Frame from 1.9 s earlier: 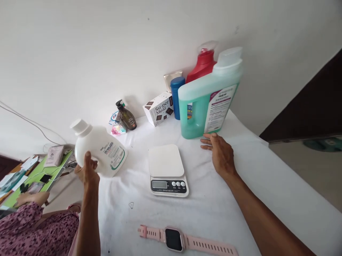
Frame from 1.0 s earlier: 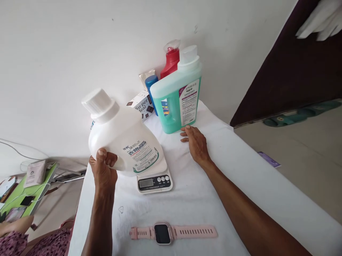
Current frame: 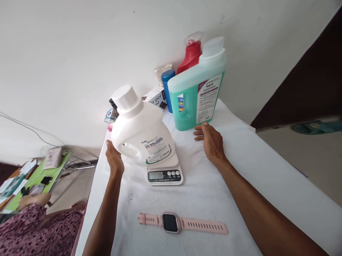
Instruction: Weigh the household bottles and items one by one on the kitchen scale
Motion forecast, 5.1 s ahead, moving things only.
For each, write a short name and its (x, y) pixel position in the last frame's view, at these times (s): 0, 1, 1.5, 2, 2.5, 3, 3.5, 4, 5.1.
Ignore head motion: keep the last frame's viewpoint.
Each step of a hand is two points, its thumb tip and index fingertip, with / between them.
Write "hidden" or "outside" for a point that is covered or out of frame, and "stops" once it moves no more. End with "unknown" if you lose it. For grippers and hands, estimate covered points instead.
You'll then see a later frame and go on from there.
white laundry detergent jug: (142, 132) (142, 132) (142, 132) (139, 121) (135, 109) (151, 102) (156, 101) stops
white and blue soap box: (110, 115) (110, 115) (110, 115) (110, 115) (110, 115) (110, 115) (110, 115) (110, 115) (104, 125)
left hand: (109, 141)/(121, 146) (131, 155)/(130, 161) (130, 156)/(129, 162) unknown
right hand: (204, 121)/(194, 128) (198, 122)/(190, 136) (200, 121)/(190, 135) (207, 120)/(193, 135) (210, 119)/(195, 134) (210, 119)/(194, 135) (201, 120)/(191, 136) (197, 122)/(190, 137) (197, 122)/(191, 136)

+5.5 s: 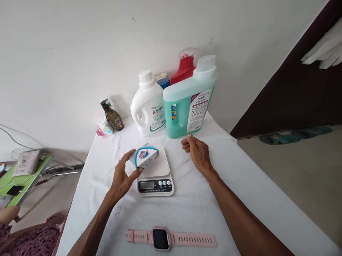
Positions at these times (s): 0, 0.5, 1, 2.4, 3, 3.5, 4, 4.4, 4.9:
white and blue soap box: (145, 157) (151, 161) (151, 161) (151, 161) (132, 140) (135, 130) stops
dark olive pump bottle: (113, 117) (113, 117) (113, 117) (113, 117) (113, 117) (113, 117) (113, 119) (115, 120) (113, 132)
left hand: (139, 167)/(134, 151) (144, 171)/(141, 153) (122, 151)/(129, 153) (155, 172)/(143, 150) (134, 143)/(128, 139) (139, 136)/(132, 131) (116, 116)/(105, 112) (112, 111)/(108, 112) (109, 118)/(103, 116)

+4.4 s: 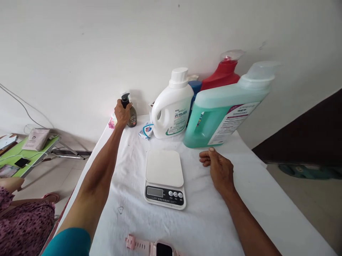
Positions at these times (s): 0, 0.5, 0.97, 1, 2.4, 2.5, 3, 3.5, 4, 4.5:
dark olive pump bottle: (130, 114) (131, 128) (167, 152) (168, 152) (165, 151) (165, 151) (165, 151) (160, 154) (200, 149) (209, 143)
left hand: (129, 104)/(125, 104) (133, 111)/(126, 108) (177, 143)/(172, 132) (178, 143)/(173, 132) (139, 148)/(139, 152) (139, 149)/(139, 152) stops
right hand: (210, 145)/(200, 156) (216, 145)/(201, 157) (220, 145)/(204, 158) (220, 145)/(204, 158) (210, 146)/(199, 156) (210, 146)/(199, 156) (174, 156)/(179, 143) (152, 139)/(161, 139) (200, 129)/(208, 131) (210, 127)/(219, 130)

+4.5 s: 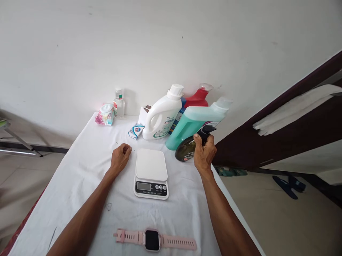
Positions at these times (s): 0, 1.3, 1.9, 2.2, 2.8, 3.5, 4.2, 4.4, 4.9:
colorful wet wipes pack: (105, 115) (107, 113) (102, 120) (104, 125) (103, 135) (155, 160) stops
left hand: (130, 148)/(130, 151) (114, 122)/(95, 111) (106, 129)/(95, 120) (110, 137)/(94, 121) (105, 142)/(91, 130) (154, 173)/(151, 149) (131, 149)/(130, 152) (130, 150)/(130, 152) (130, 153)/(130, 151)
right hand: (197, 133)/(198, 136) (185, 159)/(182, 166) (185, 158)/(181, 166) (183, 158)/(180, 165) (188, 156)/(180, 165) (187, 157)/(180, 165) (184, 158)/(179, 165) stops

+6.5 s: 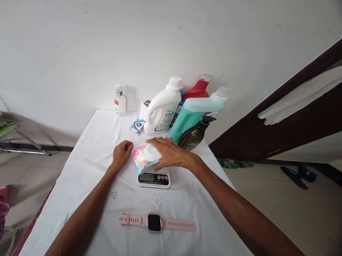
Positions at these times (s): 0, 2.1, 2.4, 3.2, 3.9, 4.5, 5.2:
colorful wet wipes pack: (149, 156) (206, 169) stops
clear bottle with white cap: (120, 101) (111, 117) (119, 129) (159, 144) (159, 145) (151, 146) (159, 145)
left hand: (132, 146)/(133, 147) (120, 121)/(109, 117) (131, 136)/(120, 126) (173, 156)/(162, 141) (167, 157)/(156, 137) (131, 142)/(132, 147) (172, 156)/(159, 143)
right hand: (152, 170)/(144, 144) (196, 194)/(197, 203) (161, 205)/(168, 219) (137, 208)/(147, 211) (135, 217)/(142, 216) (138, 225)/(139, 215) (198, 206)/(201, 221)

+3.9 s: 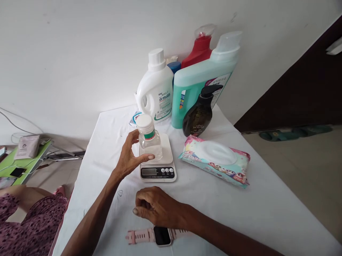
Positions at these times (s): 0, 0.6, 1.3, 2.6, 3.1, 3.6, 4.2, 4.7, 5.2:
white laundry detergent jug: (156, 90) (156, 90) (156, 90) (156, 90) (154, 94) (145, 91) (145, 122) stops
clear bottle with white cap: (149, 140) (149, 140) (145, 141) (214, 169) stops
left hand: (154, 153)/(145, 132) (125, 141)/(131, 146) (160, 150)/(147, 138) (166, 141)/(154, 128) (149, 88)/(145, 98) (137, 84)/(132, 100) (130, 120)/(118, 135) (121, 128)/(122, 141) unknown
right hand: (134, 216)/(142, 215) (136, 224)/(141, 214) (198, 205)/(207, 222) unknown

